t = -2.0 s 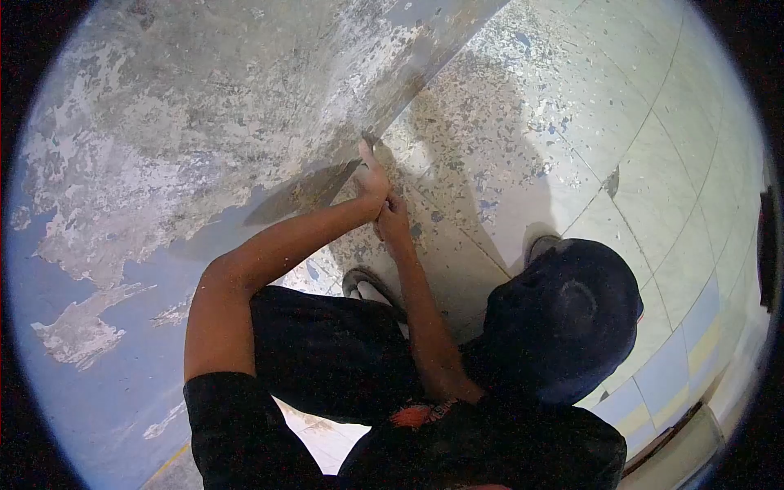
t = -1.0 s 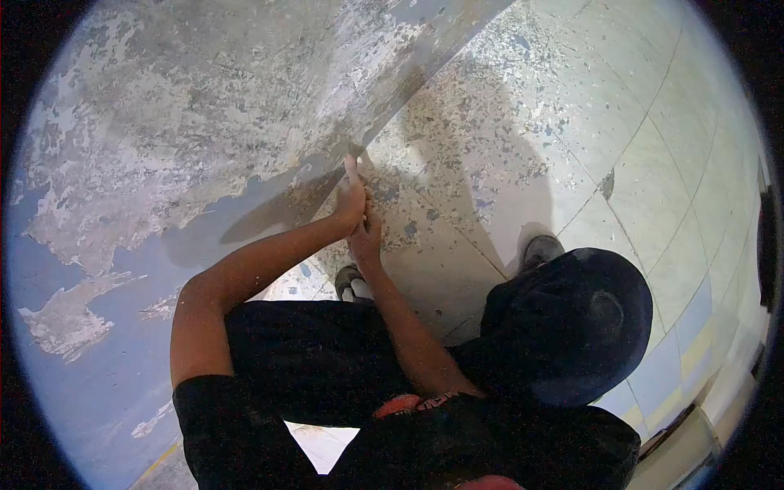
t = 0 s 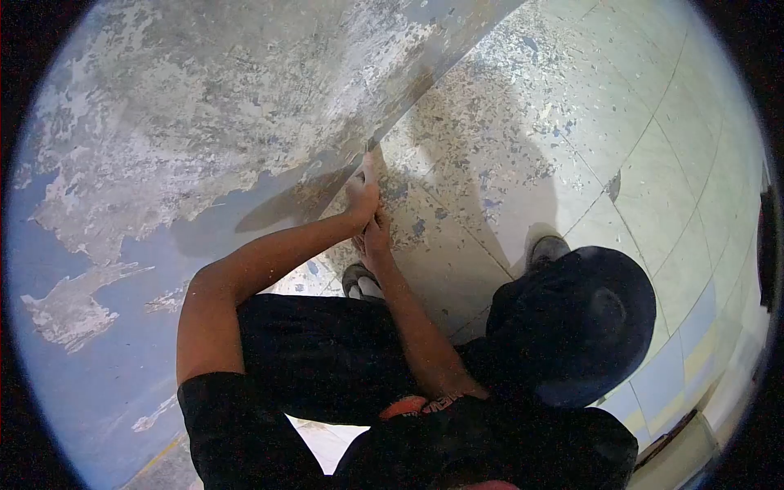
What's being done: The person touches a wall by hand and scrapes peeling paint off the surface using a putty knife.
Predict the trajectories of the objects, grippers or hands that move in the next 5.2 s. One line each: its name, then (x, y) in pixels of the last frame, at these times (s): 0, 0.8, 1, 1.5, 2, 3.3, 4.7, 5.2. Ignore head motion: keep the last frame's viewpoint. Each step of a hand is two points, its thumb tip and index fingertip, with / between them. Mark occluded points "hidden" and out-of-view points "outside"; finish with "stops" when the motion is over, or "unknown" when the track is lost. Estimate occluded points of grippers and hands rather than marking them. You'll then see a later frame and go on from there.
metal putty knife with dark handle: (372, 174) (381, 162) (382, 161) (397, 131) (422, 104) (384, 152) (407, 127) (402, 112)
left hand: (368, 154)/(375, 183) (383, 147)/(388, 183) (377, 145)/(383, 179) (379, 109)/(388, 144) (411, 92)/(426, 121) (384, 144)/(388, 168) (402, 109)/(415, 131) (394, 93)/(412, 118)
right hand: (366, 205)/(358, 203) (383, 195)/(375, 204) (377, 194)/(371, 203) (390, 153)/(383, 150) (417, 112)/(422, 91) (383, 174)/(386, 159) (417, 150)/(418, 132) (413, 136)/(415, 121)

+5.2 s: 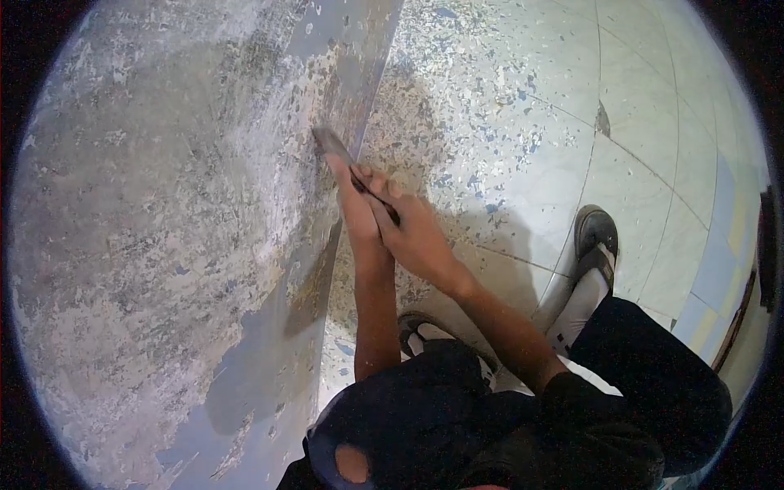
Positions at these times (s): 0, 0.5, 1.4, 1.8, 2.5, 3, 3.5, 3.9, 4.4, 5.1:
metal putty knife with dark handle: (352, 170) (348, 146) (580, 156) (381, 232) (425, 61) (534, 171) outside outside outside (353, 114)
left hand: (331, 152)/(366, 170) (327, 130)/(359, 145) (427, 182)/(422, 187) (302, 344)/(320, 345) (360, 214)/(394, 204) (438, 153)/(469, 165) (422, 134)/(449, 155) (378, 47)/(396, 61) outside (324, 117)/(364, 119)
right hand: (378, 192)/(371, 172) (375, 172)/(366, 148) (606, 169)/(582, 162) (395, 221)/(401, 215) (434, 56)/(444, 36) (537, 150)/(532, 141) outside outside outside (374, 137)/(367, 136)

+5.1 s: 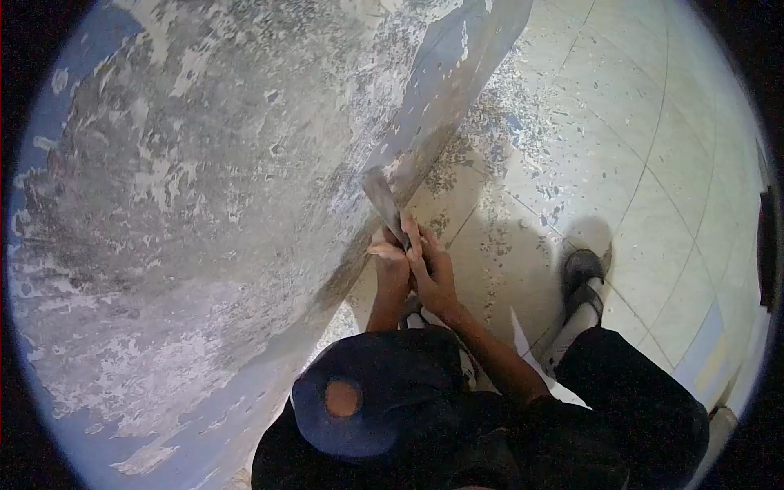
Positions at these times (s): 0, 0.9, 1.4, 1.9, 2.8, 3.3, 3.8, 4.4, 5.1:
metal putty knife with dark handle: (397, 225) (393, 236) (388, 188) (391, 183) (411, 172) (398, 176) (377, 216) (380, 228) (368, 254)
left hand: (374, 224)/(404, 230) (374, 225)/(398, 235) (363, 174)/(402, 194) (353, 176)/(399, 198) (392, 155)/(424, 193) (388, 166)/(412, 193) (361, 201)/(391, 233) (357, 215)/(392, 236) (345, 237)/(380, 254)
right hand: (406, 254)/(402, 243) (405, 263)/(408, 262) (402, 230)/(409, 228) (405, 232)/(406, 229) (415, 221)/(410, 225) (396, 234)/(391, 236) (384, 263)/(380, 262) (395, 270)/(398, 281) (384, 289)/(388, 294)

